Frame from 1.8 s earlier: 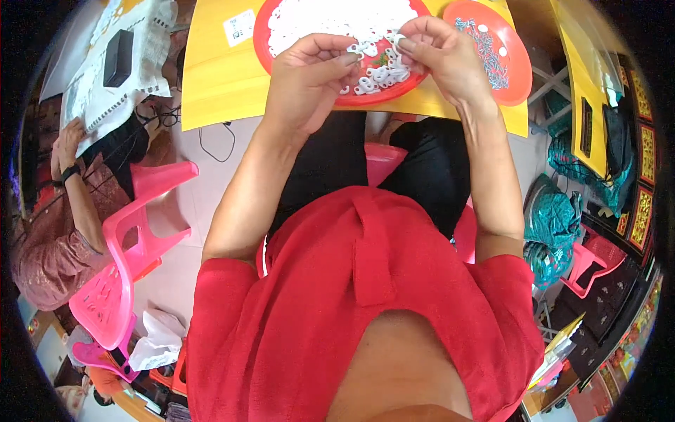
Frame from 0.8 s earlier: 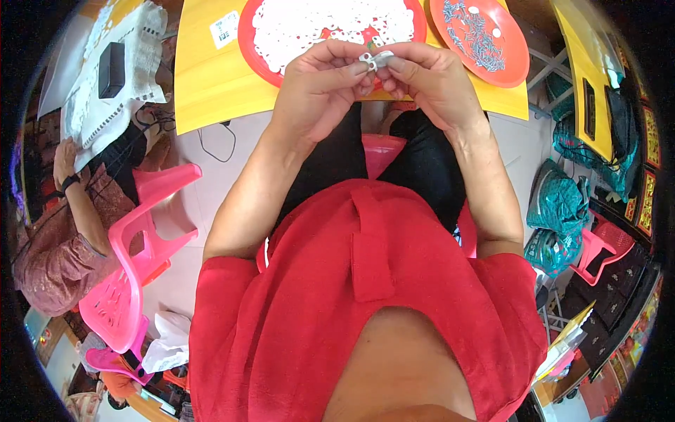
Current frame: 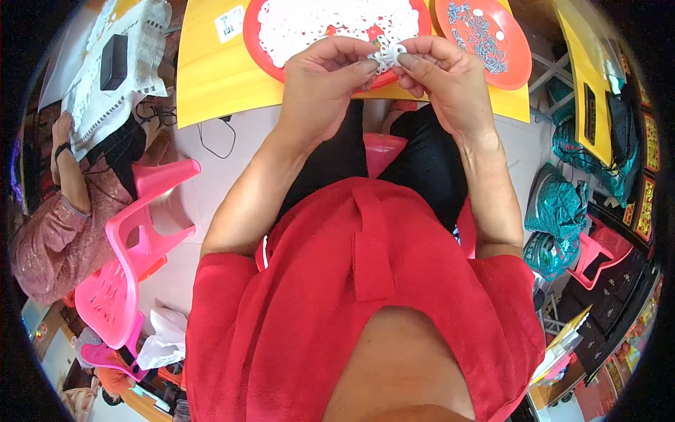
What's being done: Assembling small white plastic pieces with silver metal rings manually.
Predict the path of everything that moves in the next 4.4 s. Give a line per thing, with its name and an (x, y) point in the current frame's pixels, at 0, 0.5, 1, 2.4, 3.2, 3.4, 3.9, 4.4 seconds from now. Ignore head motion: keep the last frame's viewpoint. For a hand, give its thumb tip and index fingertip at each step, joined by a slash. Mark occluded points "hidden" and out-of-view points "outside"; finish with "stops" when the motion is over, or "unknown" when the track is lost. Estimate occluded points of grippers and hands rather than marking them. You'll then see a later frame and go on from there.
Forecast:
small white plastic base piece: (378, 59) (383, 62) (383, 59) (387, 77) (386, 71) (385, 63) (380, 54) outside
small white plastic cover piece: (398, 52) (397, 53) (398, 53) (391, 75) (389, 69) (387, 62) (381, 53) outside
left hand: (374, 65)/(376, 49) (380, 68)/(382, 52) (378, 64)/(380, 51) (395, 83)/(403, 58) (385, 73)/(396, 55) (369, 60)/(387, 43) (368, 55)/(380, 34) (353, 65)/(355, 47)
right hand: (407, 57)/(401, 50) (408, 58)/(401, 48) (411, 57)/(400, 45) (404, 75)/(401, 67) (402, 72)/(396, 67) (404, 66)/(394, 58) (398, 59)/(389, 49) outside

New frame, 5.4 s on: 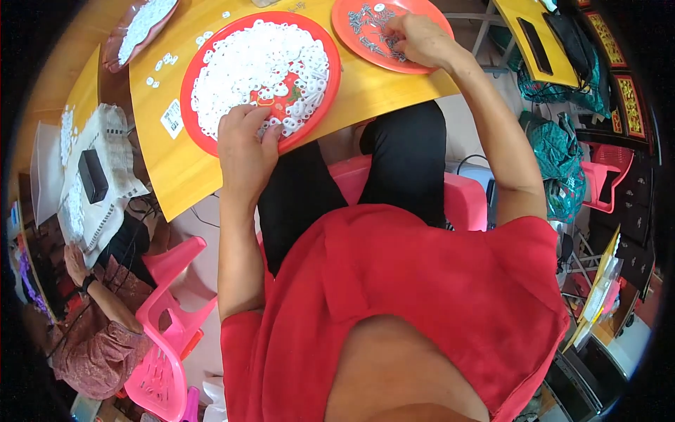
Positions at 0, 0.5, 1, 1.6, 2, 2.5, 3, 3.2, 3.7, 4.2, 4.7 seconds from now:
small silver metal ring: hidden hidden hidden hidden hidden hidden hidden (378, 40) (345, 57) (316, 93) (303, 96)
left hand: (275, 127)/(269, 113) (275, 128)/(269, 113) (274, 126)/(269, 112) (274, 125)/(270, 113) (268, 121)/(268, 104) (259, 113)/(261, 96) (252, 112)/(260, 95) (275, 104)/(283, 93) (279, 101)/(283, 93) (273, 108)/(277, 101) (292, 113)/(293, 94)
right hand: (401, 44)/(394, 35) (416, 28)/(409, 25) (416, 32)/(408, 30) (400, 44)/(395, 37) (406, 40)/(397, 35) (401, 22)/(402, 20) (396, 32)/(395, 29) (385, 36)/(377, 31) (351, 53)/(344, 55) (320, 89)/(316, 91) (314, 87)/(306, 90)

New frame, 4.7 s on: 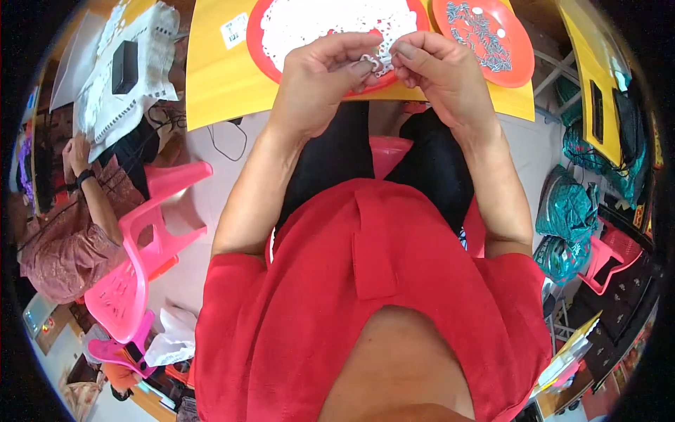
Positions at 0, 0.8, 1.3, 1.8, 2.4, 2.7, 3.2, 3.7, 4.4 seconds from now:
small white plastic base piece: (370, 63) (378, 69) (371, 75) (373, 66) (378, 73) (373, 75) (320, 39) (330, 40) (362, 58)
small white plastic cover piece: hidden hidden hidden hidden hidden hidden (361, 39) (393, 21) (396, 48)
small silver metal ring: (391, 52) (381, 61) (372, 69) hidden hidden hidden hidden hidden hidden
left hand: (373, 63)/(382, 46) (377, 71)/(380, 58) (373, 73)/(375, 69) (372, 67)/(373, 57) (374, 73)/(376, 66) (370, 73)/(374, 66) (323, 41)/(322, 33) (329, 43)/(328, 34) (358, 59)/(359, 47)
right hand: (407, 48)/(395, 48) (398, 55)/(386, 57) (381, 62)/(375, 66) (399, 52)/(388, 48) (388, 62)/(381, 67) (382, 65)/(377, 70) (372, 39)/(375, 34) (396, 27)/(387, 18) (405, 48)/(393, 42)

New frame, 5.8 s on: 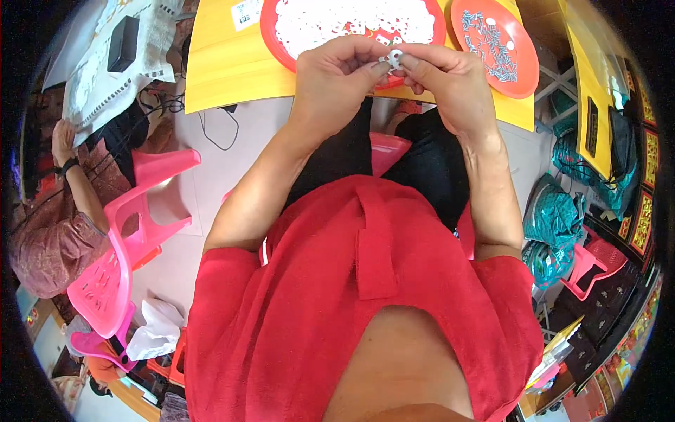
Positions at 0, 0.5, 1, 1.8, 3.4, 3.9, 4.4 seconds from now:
small white plastic base piece: (386, 62) (391, 73) (390, 75) outside hidden hidden hidden
small white plastic cover piece: (397, 58) (394, 69) (392, 73) outside hidden hidden hidden
left hand: (386, 66)/(390, 54) (394, 83)/(400, 53) (393, 80)/(399, 62) (370, 67)/(368, 36) (328, 34)/(331, 27) (344, 48)/(350, 39) (353, 43)/(361, 37)
right hand: (406, 63)/(395, 55) (406, 71)/(405, 61) (405, 74)/(403, 68) outside (492, 52)/(485, 46) (508, 47)/(505, 48) (467, 33)/(467, 36)

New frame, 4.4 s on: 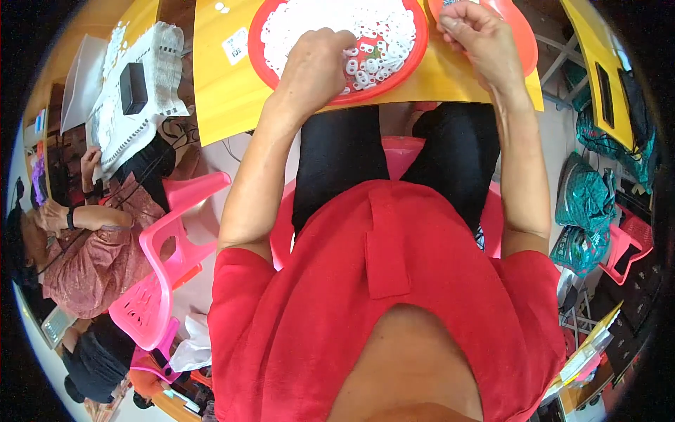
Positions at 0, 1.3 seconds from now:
small white plastic base piece: (351, 51) (371, 68)
small silver metal ring: (440, 21) (379, 67)
left hand: (341, 54)/(347, 47) (368, 72)/(369, 62)
right hand: (448, 19)/(448, 22) (393, 64)/(382, 61)

